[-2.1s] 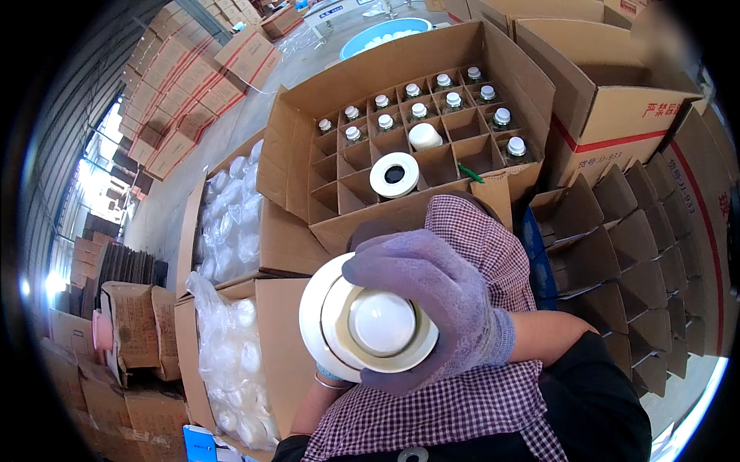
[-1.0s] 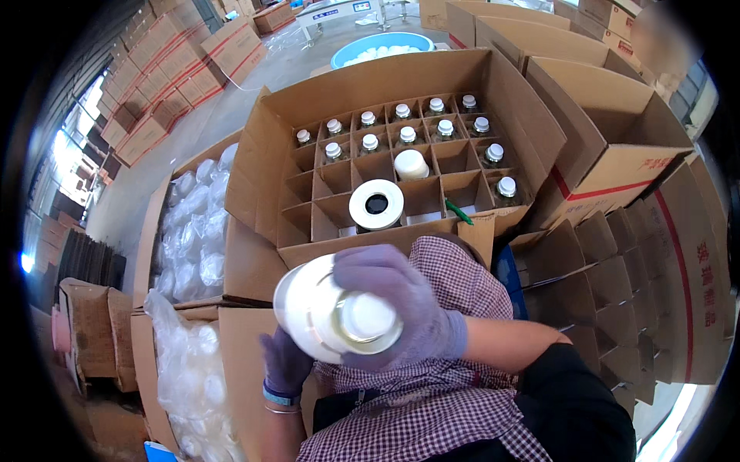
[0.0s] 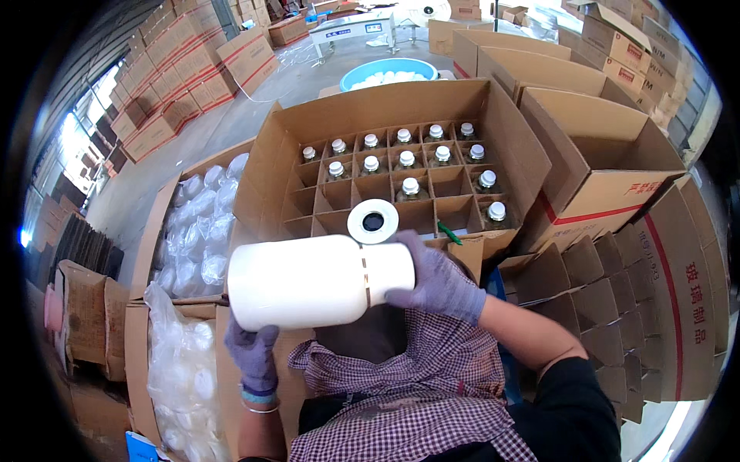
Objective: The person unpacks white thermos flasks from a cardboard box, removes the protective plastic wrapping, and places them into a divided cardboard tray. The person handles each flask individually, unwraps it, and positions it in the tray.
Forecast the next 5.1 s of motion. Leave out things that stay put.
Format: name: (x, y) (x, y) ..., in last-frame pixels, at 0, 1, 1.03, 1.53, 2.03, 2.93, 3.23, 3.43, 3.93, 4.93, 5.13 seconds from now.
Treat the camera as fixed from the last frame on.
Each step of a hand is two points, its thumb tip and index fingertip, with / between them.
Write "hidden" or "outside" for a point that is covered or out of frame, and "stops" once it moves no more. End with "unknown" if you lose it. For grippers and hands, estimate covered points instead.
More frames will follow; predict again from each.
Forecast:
white thermos flask with handle: (303, 282) (382, 316) (382, 316) (382, 316) (382, 316) (377, 313) (379, 323) (387, 319) (378, 339) (393, 368) (425, 323)
white thermos cup cap: (391, 271) (396, 365) (396, 365) (396, 365) (396, 365) (395, 365) (398, 372) (397, 373) hidden hidden hidden
white round thermos base with black plug: (372, 221) (329, 216) (327, 215) (332, 240) (342, 217) (366, 263) (367, 273) (379, 266) (358, 309) (421, 347) (426, 335)
left hand: (272, 324)/(254, 295) (288, 220)/(325, 208) (286, 218)/(325, 205) (288, 229)/(323, 203) (363, 264)/(348, 210) (341, 282)/(361, 276) (343, 305)/(364, 286) (380, 292)/(377, 262) (377, 267)/(371, 243) (359, 379)/(388, 323) (421, 355)/(393, 311)
right hand: (385, 302)/(388, 244) (345, 208)/(346, 169) (343, 213)/(344, 160) (332, 257)/(326, 204) (344, 216)/(333, 196) (392, 271)/(374, 266) (389, 277)/(376, 279) (399, 256)/(380, 257) (392, 352)/(371, 338) (431, 407)/(353, 362) (405, 297)/(401, 282)

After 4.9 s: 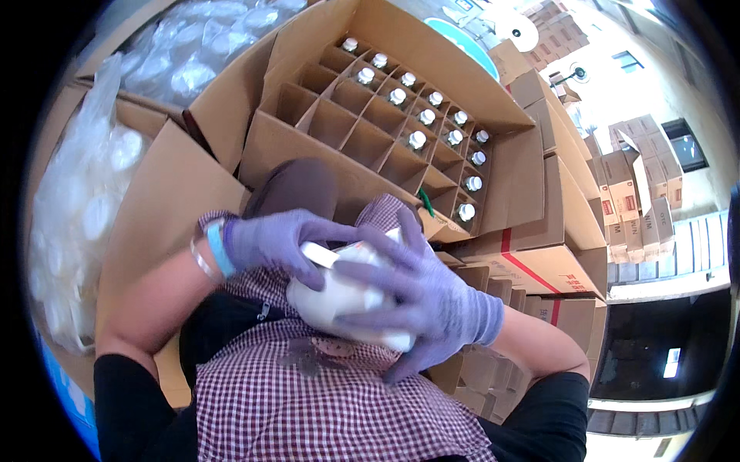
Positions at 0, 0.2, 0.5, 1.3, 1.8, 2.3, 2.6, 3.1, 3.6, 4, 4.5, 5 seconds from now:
white thermos flask with handle: (345, 295) (378, 266) (361, 282) (362, 241) (356, 238) (354, 232) (354, 232) (354, 232) (332, 223) (494, 238) (534, 361) hidden
white thermos cup cap: hidden hidden hidden (324, 290) (324, 295) (333, 295) (333, 295) (333, 295) (400, 304) (451, 308) (534, 388) hidden
white round thermos base with black plug: (399, 289) (403, 279) (408, 266) (390, 198) (390, 199) (403, 188) (411, 181) (411, 181) hidden hidden hidden hidden
clear plastic bag: hidden hidden hidden (79, 140) (89, 121) (410, 63) (415, 104) (364, 113) (342, 175) (496, 213) (543, 357) hidden
left hand: (326, 292)/(370, 247) (369, 294)/(365, 237) (357, 290)/(369, 237) (271, 245)/(258, 190) (83, 168)/(87, 198) outside (434, 121)/(418, 106) (331, 108)/(341, 100) (296, 226)/(290, 221) (434, 280)/(458, 274) (344, 161)/(354, 150) (80, 154)/(77, 143)
right hand: (389, 353)/(351, 272) (397, 233)/(385, 216) (391, 299)/(373, 229) (389, 222)/(382, 179) (388, 226)/(385, 183) (378, 119)/(421, 90) (428, 107)/(435, 101) (399, 172)/(403, 163) (342, 315)/(350, 294) (437, 312)/(484, 306) (534, 381)/(539, 384) (523, 337)/(522, 337)

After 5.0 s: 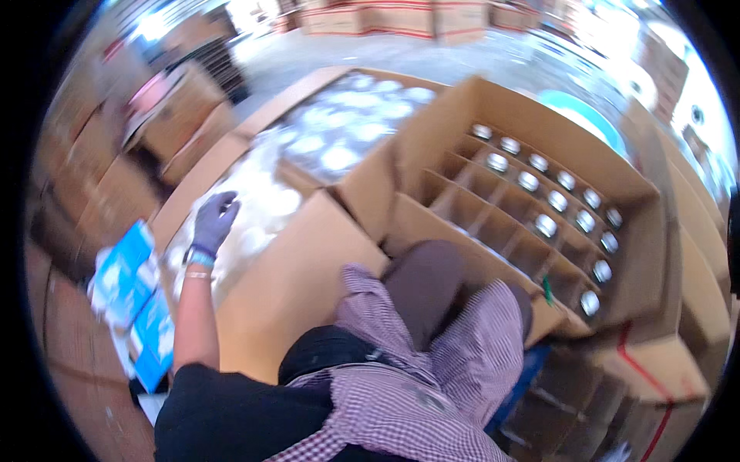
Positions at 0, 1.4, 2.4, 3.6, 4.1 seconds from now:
white thermos flask with handle: hidden (229, 260) (217, 263) (413, 285) (480, 279)
white thermos cup cap: hidden (397, 203) (539, 221) stops
white round thermos base with black plug: hidden hidden hidden (357, 230) (411, 227)
left hand: (236, 204)/(233, 195) (223, 215)/(224, 212) (197, 236)/(190, 243) (335, 263)/(343, 239) (416, 235)/(423, 228)
right hand: (629, 437)/(629, 437) (391, 212)/(420, 193) (296, 322)/(301, 298) (453, 327)/(452, 305) (532, 329)/(530, 308)

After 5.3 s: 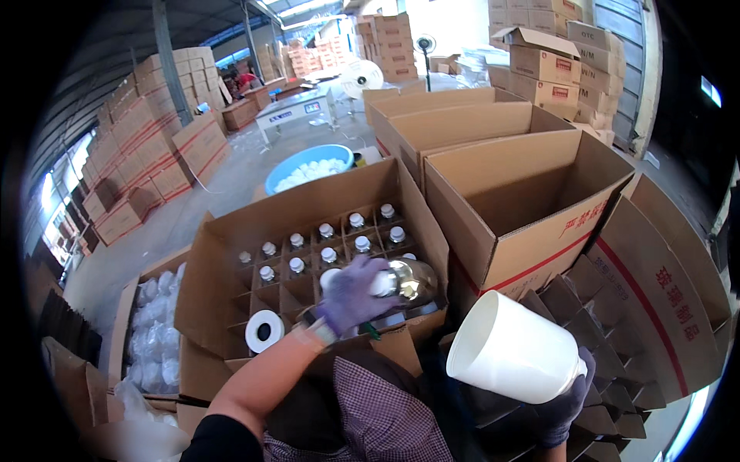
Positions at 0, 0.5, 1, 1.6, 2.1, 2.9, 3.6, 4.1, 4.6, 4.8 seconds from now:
white thermos flask with handle: (517, 349) (344, 420) (315, 412) (246, 435) (252, 454) (247, 392) (270, 400) (281, 393) (313, 412) (315, 413)
white thermos cup cap: (331, 281) (331, 281) (331, 281) (331, 281) (331, 281) (341, 283) (336, 414) (331, 435) (327, 455) (330, 455)
silver glass thermos liner with white stopper: (405, 283) hidden hidden hidden hidden hidden (229, 408) (260, 388) (287, 391) (287, 391)
left hand: (399, 301)/(387, 268) outside/(284, 421) (267, 430)/(251, 406) (230, 426)/(240, 396) (226, 448)/(238, 417) (213, 419)/(232, 405) (232, 451)/(207, 440) (267, 417)/(255, 395) (289, 343)/(267, 321) (248, 329)/(258, 326)
right hand: (558, 381)/(572, 354) (380, 405)/(370, 373) (343, 383)/(340, 371) outside/(218, 423) outside/(208, 440) (337, 288)/(336, 269) (310, 374)/(294, 381) (320, 409)/(327, 367) (308, 400)/(296, 372) (292, 369)/(284, 335)

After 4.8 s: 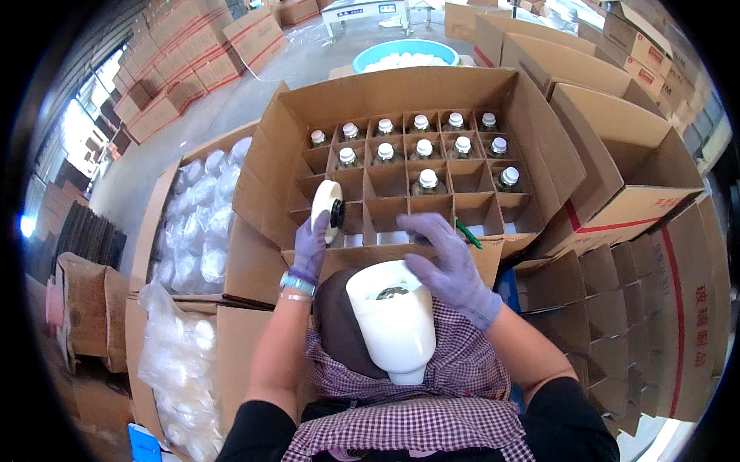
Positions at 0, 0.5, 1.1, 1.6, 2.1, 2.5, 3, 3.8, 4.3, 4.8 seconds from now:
white thermos flask with handle: (393, 318) (393, 318) (393, 318) (393, 318) (389, 326) (399, 330) (394, 326) (410, 363) (420, 333) (426, 370)
white round thermos base with black plug: (327, 211) (342, 254) (373, 250) (373, 253) (381, 272) (381, 278) (382, 294) (426, 349) (418, 305) (429, 377)
green-handled pliers: (468, 234) (468, 234) (468, 234) (468, 234) (468, 234) (468, 234) (468, 234) (468, 234) (479, 236) (477, 386)
left hand: (326, 214)/(334, 211) (362, 293)/(315, 226) (392, 316)/(365, 261) (360, 290)/(360, 252) (343, 290)/(372, 282) (422, 324)/(409, 278) (374, 258)/(365, 236) (389, 390)/(385, 330) (383, 369)/(374, 313) (373, 366)/(415, 333)
right hand: (405, 267)/(401, 223) (344, 282)/(357, 224) (356, 264)/(354, 216) (424, 224)/(419, 212) (406, 278)/(391, 277) (396, 263)/(377, 270) (412, 334)/(398, 308) (424, 396)/(375, 330) (467, 229)/(472, 226) (481, 392)/(464, 392)

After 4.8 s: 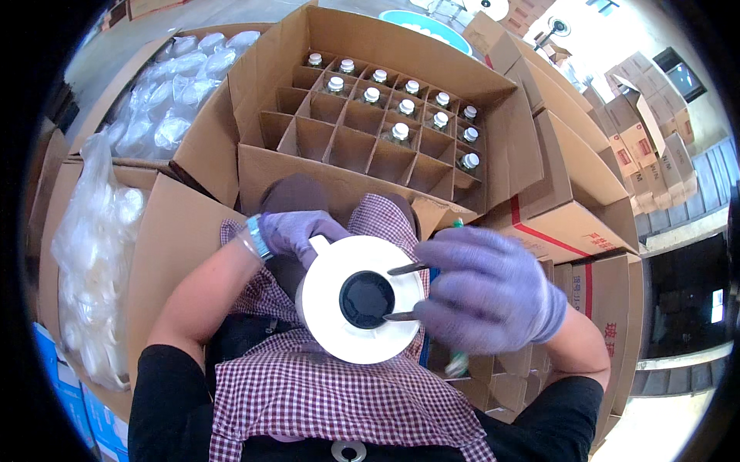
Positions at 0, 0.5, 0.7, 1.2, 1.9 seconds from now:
white thermos flask with handle: (353, 300) (356, 324) (356, 307) (368, 281) (371, 286)
white round thermos base with black plug: (364, 299) (377, 316) (391, 295) (391, 261) (408, 271)
green-handled pliers: (437, 295) (429, 322) (438, 298) (448, 271) (422, 261)
left hand: (315, 270)/(357, 255) (328, 286)/(373, 261) (337, 286)/(364, 249) (328, 290)/(346, 237) (350, 289)/(354, 243)
right hand: (439, 303)/(430, 292) (420, 353)/(417, 359) (420, 317)/(413, 310) (440, 274)/(439, 263) (419, 273)/(421, 259)

